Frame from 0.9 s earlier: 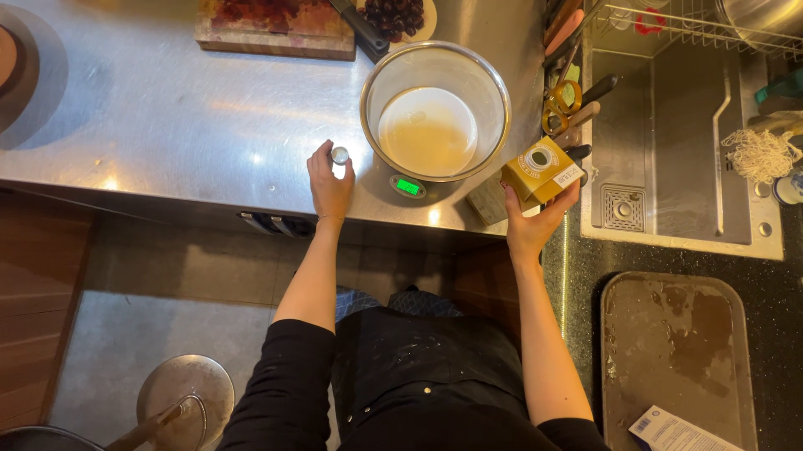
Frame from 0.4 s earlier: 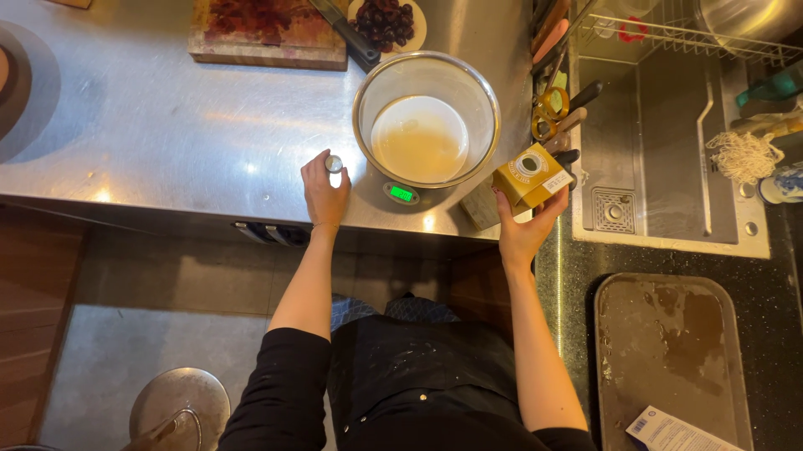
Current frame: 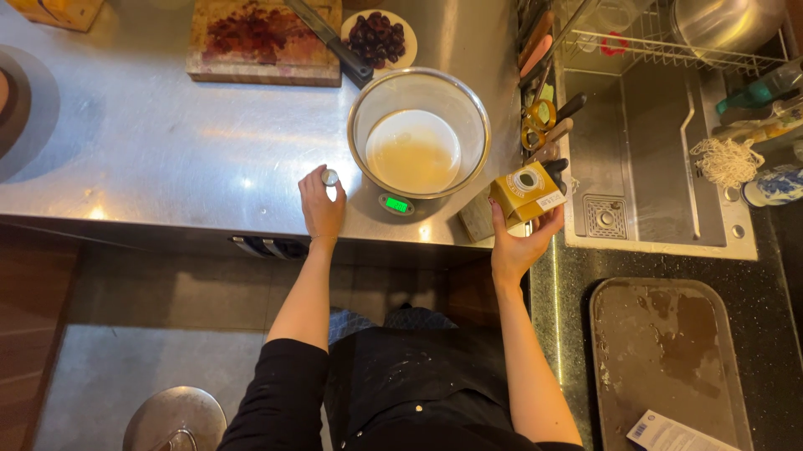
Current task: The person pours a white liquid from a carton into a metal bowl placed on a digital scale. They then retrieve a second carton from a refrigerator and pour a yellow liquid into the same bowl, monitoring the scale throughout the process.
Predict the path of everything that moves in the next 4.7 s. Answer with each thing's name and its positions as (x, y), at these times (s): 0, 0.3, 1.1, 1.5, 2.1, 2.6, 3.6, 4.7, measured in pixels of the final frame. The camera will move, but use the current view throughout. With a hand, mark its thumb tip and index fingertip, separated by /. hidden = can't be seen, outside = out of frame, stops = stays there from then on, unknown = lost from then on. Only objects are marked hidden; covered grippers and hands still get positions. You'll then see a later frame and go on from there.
yellow carton: (513, 203) (512, 203) (533, 172) (530, 163) (531, 169) (545, 179) (537, 153) (537, 176)
right hand: (491, 203)/(562, 196) (491, 205)/(561, 197) (509, 181)/(583, 114) (511, 168)/(537, 82) (508, 175)/(541, 85) (507, 184)/(521, 104) (520, 158)/(562, 64) (512, 185)/(533, 97)

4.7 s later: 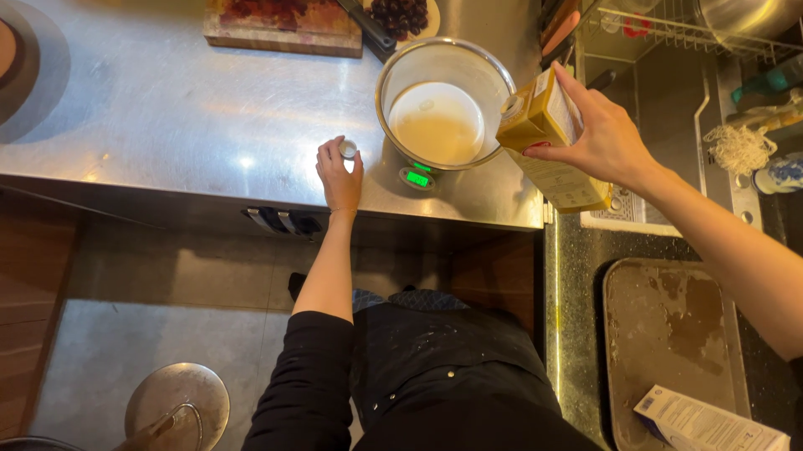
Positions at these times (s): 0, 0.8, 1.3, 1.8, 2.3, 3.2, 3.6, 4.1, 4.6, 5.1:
yellow carton: (555, 144) (561, 146) (570, 145) (559, 118) (549, 141) (554, 128) (587, 115) (571, 145) (543, 150) (530, 154)
small white screw cap: (348, 149) (347, 150) (348, 150) (347, 149) (347, 150) (347, 151) (342, 147) (333, 144) (328, 165) (303, 127)
left hand: (355, 153)/(344, 138) (355, 154)/(345, 140) (355, 155)/(346, 141) (355, 153)/(345, 139) (354, 154)/(345, 141) (355, 154)/(345, 142) (350, 147)/(337, 138) (342, 147)/(317, 135) (341, 170)/(317, 153) (312, 131)/(296, 114)
right hand: (530, 152)/(555, 63) (528, 152)/(542, 69) (531, 153)/(542, 71) (543, 124)/(599, 27) (525, 153)/(548, 64) (545, 138)/(601, 41) (567, 129)/(679, 54) (549, 151)/(647, 107) (515, 160)/(542, 77) (494, 154)/(522, 81)

